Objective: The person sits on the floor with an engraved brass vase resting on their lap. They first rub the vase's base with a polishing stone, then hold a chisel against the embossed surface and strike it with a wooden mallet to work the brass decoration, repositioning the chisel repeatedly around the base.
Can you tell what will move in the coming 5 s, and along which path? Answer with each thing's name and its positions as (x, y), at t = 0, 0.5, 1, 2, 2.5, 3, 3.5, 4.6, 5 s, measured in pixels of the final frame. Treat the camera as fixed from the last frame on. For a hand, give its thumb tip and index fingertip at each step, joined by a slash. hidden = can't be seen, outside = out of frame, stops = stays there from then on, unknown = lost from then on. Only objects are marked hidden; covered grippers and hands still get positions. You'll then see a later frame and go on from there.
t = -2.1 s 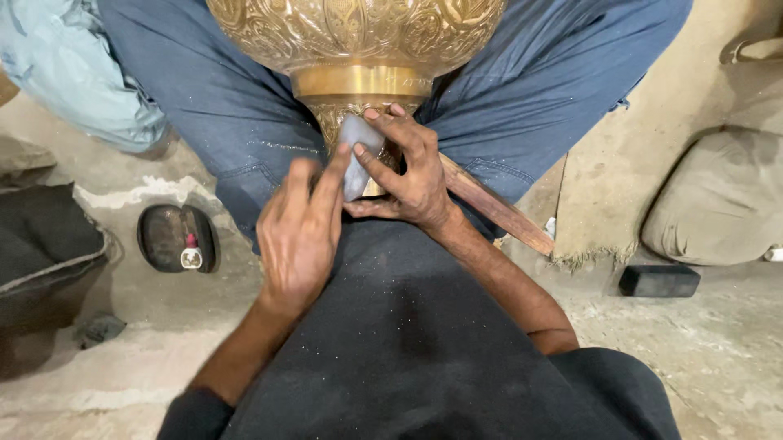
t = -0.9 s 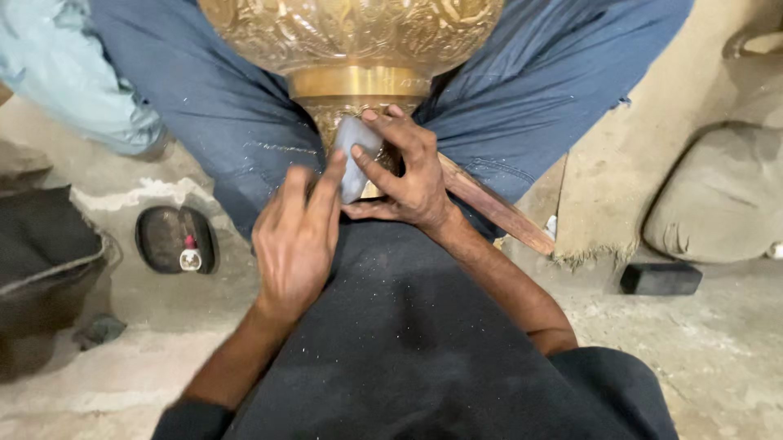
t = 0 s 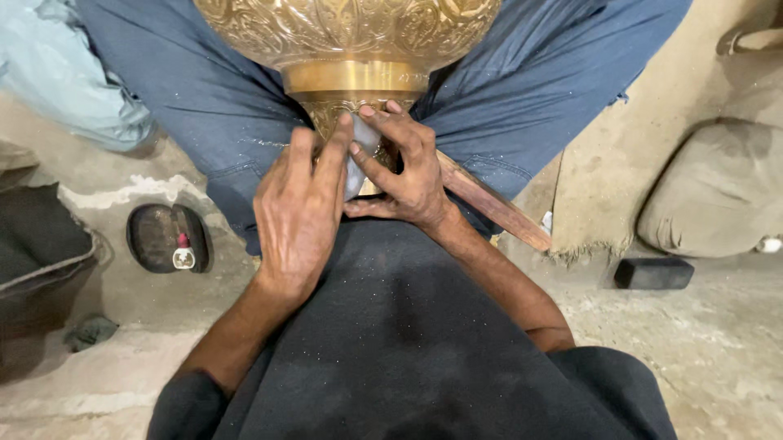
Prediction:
left hand: (336, 181)/(339, 136) (338, 182)/(339, 137) (335, 179)/(337, 141) (332, 166)/(331, 138) (342, 157)/(341, 123) (329, 180)/(336, 136) (327, 185)/(338, 136) (340, 174)/(342, 130) (341, 178)/(342, 137)

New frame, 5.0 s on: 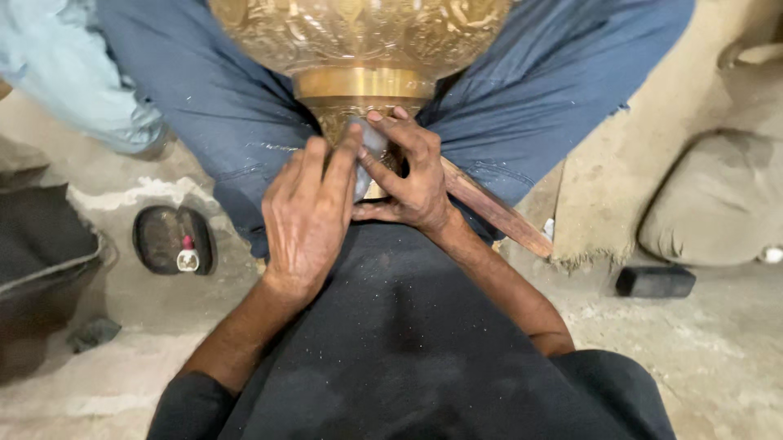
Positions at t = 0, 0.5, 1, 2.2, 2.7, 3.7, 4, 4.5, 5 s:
left hand: (347, 182)/(349, 142) (339, 185)/(341, 147) (342, 177)/(341, 147) (342, 184)/(346, 147) (339, 179)/(340, 144) (340, 172)/(345, 134) (337, 173)/(340, 143) (333, 171)/(338, 140) (340, 167)/(345, 127)
right hand: (344, 213)/(355, 152) (342, 209)/(356, 152) (342, 210)/(379, 150) (342, 210)/(361, 146) (342, 207)/(355, 149) (340, 210)/(349, 149) (336, 210)/(345, 147) (332, 208)/(343, 142) (333, 209)/(351, 144)

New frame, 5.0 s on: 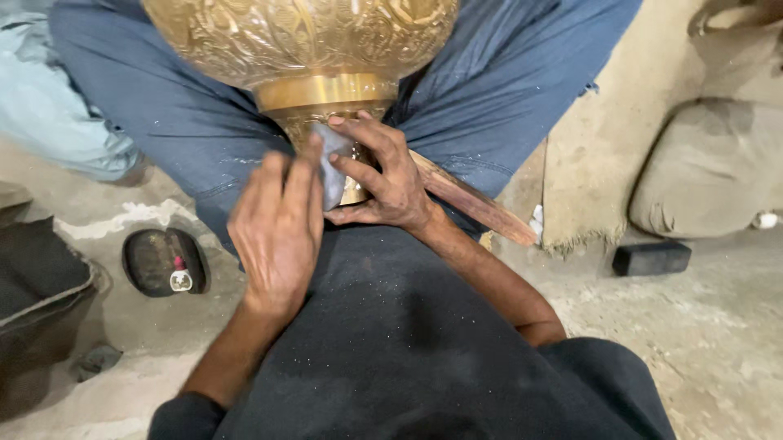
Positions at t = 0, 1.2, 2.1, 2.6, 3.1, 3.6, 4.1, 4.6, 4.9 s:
left hand: (315, 176)/(314, 136) (313, 185)/(310, 153) (313, 183)/(312, 148) (293, 177)/(290, 162) (308, 197)/(305, 167) (313, 193)/(309, 158) (323, 189)/(318, 158) stops

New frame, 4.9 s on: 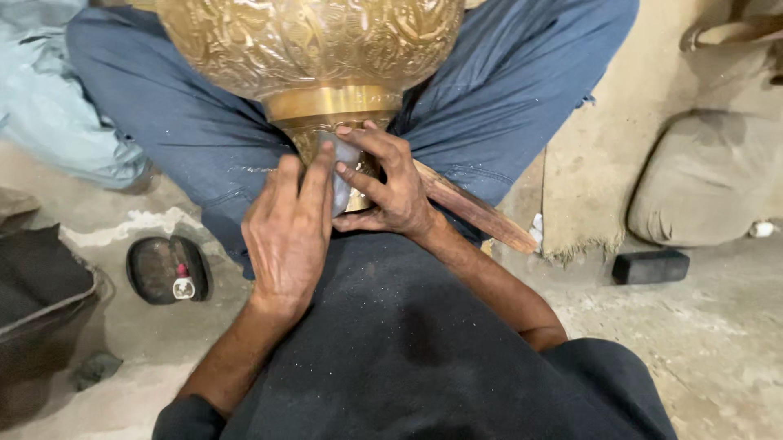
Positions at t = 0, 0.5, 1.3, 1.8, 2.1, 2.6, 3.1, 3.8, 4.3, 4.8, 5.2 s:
grey polishing stone: (341, 171) (332, 173) (343, 167) (352, 167) (348, 165) (353, 167) (345, 168) (343, 172) (131, 182) (163, 196) (187, 206)
small metal chisel: hidden hidden hidden hidden hidden hidden hidden (307, 159) (109, 195) (201, 196) (286, 197)
wooden mallet stick: (471, 205) (471, 205) (471, 205) (471, 205) (471, 205) (471, 205) (471, 205) (471, 205) (471, 205) (448, 195) (479, 179)
left hand: (325, 198)/(323, 161) (327, 196)/(324, 160) (338, 202)/(330, 162) (336, 203)/(333, 154) (331, 194)/(327, 158) (329, 202)/(328, 154) (333, 195)/(326, 155) (323, 159)/(310, 126) (169, 184)/(120, 182) (157, 173)/(146, 156) (311, 202)/(308, 193)
right hand: (324, 227)/(331, 166) (326, 224)/(334, 164) (333, 224)/(342, 160) (335, 227)/(346, 160) (335, 225)/(341, 161) (338, 225)/(347, 161) (332, 222)/(345, 162) (335, 217)/(359, 163) (381, 206)/(413, 178) (430, 182)/(455, 164) (463, 189)/(482, 171)

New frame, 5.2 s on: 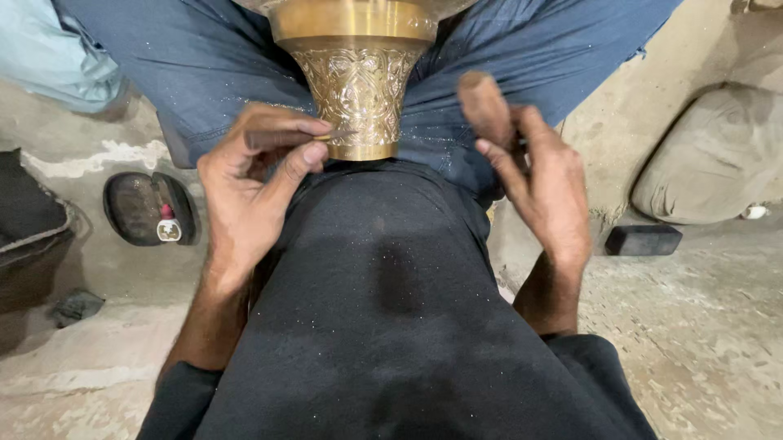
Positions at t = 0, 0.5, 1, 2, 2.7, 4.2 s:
small metal chisel: (294, 138) (309, 109) (362, 98) (369, 107) (361, 109) (350, 116)
wooden mallet stick: (502, 137) (488, 136) (462, 109) (494, 47) (483, 40) (483, 40)
left hand: (322, 147)/(319, 136) (329, 122)/(317, 108) (367, 132)/(370, 104) (370, 137)/(368, 102) (364, 139)/(364, 104) (356, 143)/(353, 125)
right hand: (483, 146)/(504, 128) (474, 130)/(499, 106) (451, 124)/(456, 64) (490, 69)/(504, 17) (506, 69)/(502, 15) (509, 61)/(494, 10)

